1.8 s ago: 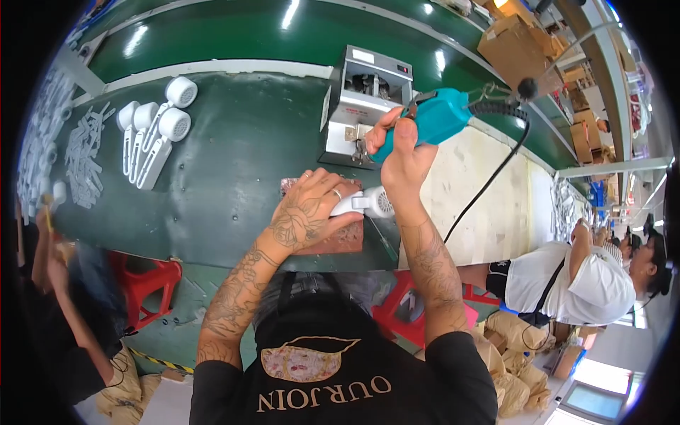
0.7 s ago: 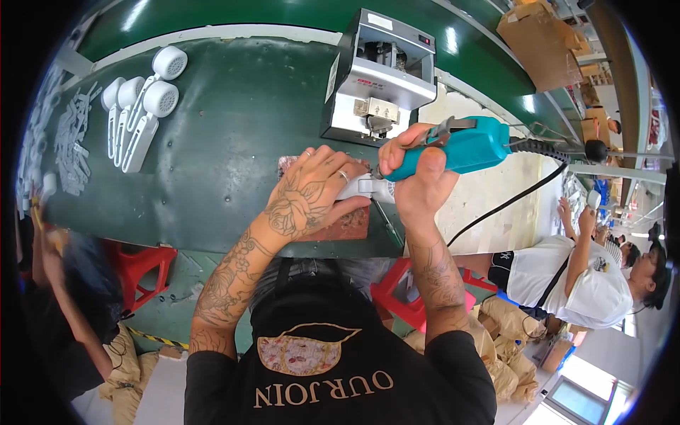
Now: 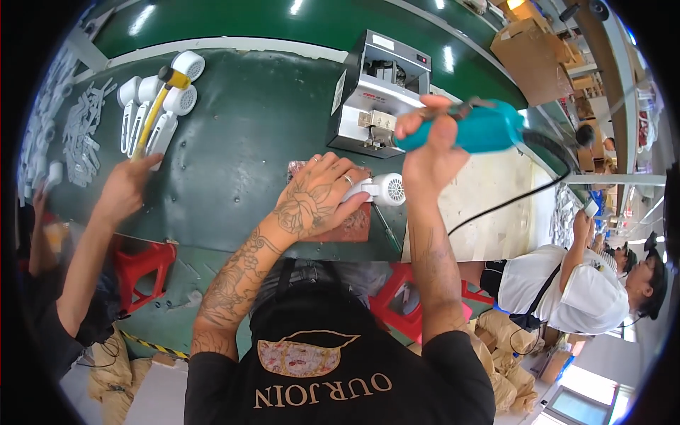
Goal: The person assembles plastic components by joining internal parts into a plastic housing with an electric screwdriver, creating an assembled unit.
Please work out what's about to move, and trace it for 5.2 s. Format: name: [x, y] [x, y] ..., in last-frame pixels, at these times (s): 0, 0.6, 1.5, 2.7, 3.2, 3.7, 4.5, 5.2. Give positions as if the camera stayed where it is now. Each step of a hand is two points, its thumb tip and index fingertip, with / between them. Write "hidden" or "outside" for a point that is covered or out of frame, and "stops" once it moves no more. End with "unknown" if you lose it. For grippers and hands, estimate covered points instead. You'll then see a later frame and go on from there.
teal electric screwdriver: [470, 127] [466, 173] [464, 190] [441, 129] [467, 154] [459, 154] stops
white plastic handheld fan housing: [374, 190] [371, 189] [380, 206] hidden hidden hidden hidden hidden
left hand: [361, 197]/[368, 172] [356, 193]/[368, 172] [358, 216]/[363, 196] unknown
right hand: [446, 117]/[427, 100] [450, 178]/[417, 152] [472, 198]/[434, 177] [424, 129]/[436, 124] [443, 148]/[447, 135] [444, 153]/[438, 138] stops

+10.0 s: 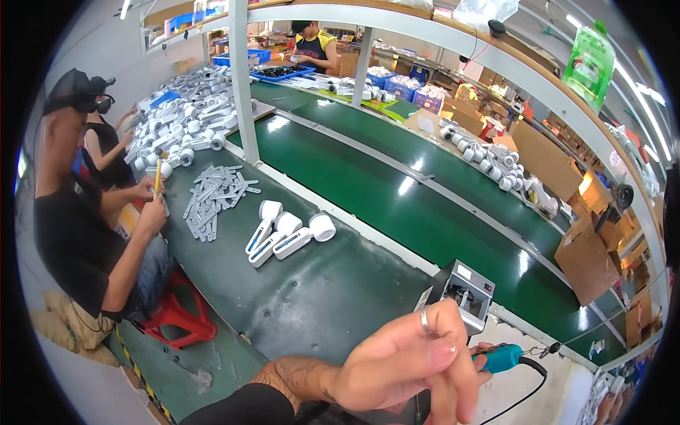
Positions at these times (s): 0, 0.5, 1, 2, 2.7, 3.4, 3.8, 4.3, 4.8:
teal electric screwdriver: [499, 358] [497, 359] [498, 359] [501, 359] [499, 359] [499, 359] [499, 358] [494, 361] [487, 348]
left hand: [454, 339]/[451, 356] [453, 354]/[449, 364] [446, 374]/[438, 382] [473, 362]/[472, 370] [454, 368]/[461, 374] [455, 377]/[465, 375] [474, 358]/[466, 368] [458, 370]/[452, 380] [402, 289]/[393, 318]

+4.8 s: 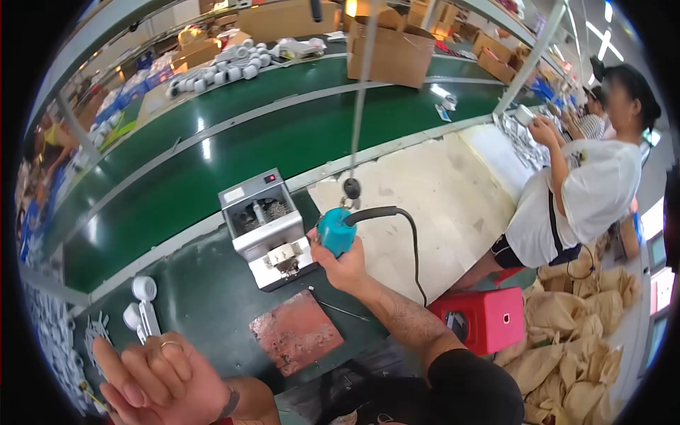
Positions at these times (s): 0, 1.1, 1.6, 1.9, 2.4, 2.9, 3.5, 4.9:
teal electric screwdriver: [336, 232] [339, 245] [334, 263] [340, 281] stops
left hand: [106, 381]/[136, 393] outside outside outside outside/[241, 414] outside unknown
right hand: [311, 247]/[311, 235] [320, 259]/[320, 239] [367, 280]/[310, 237] [328, 224]/[320, 221] [308, 216]/[308, 221] [302, 214]/[305, 217] [298, 215]/[300, 216] [326, 220]/[311, 207]

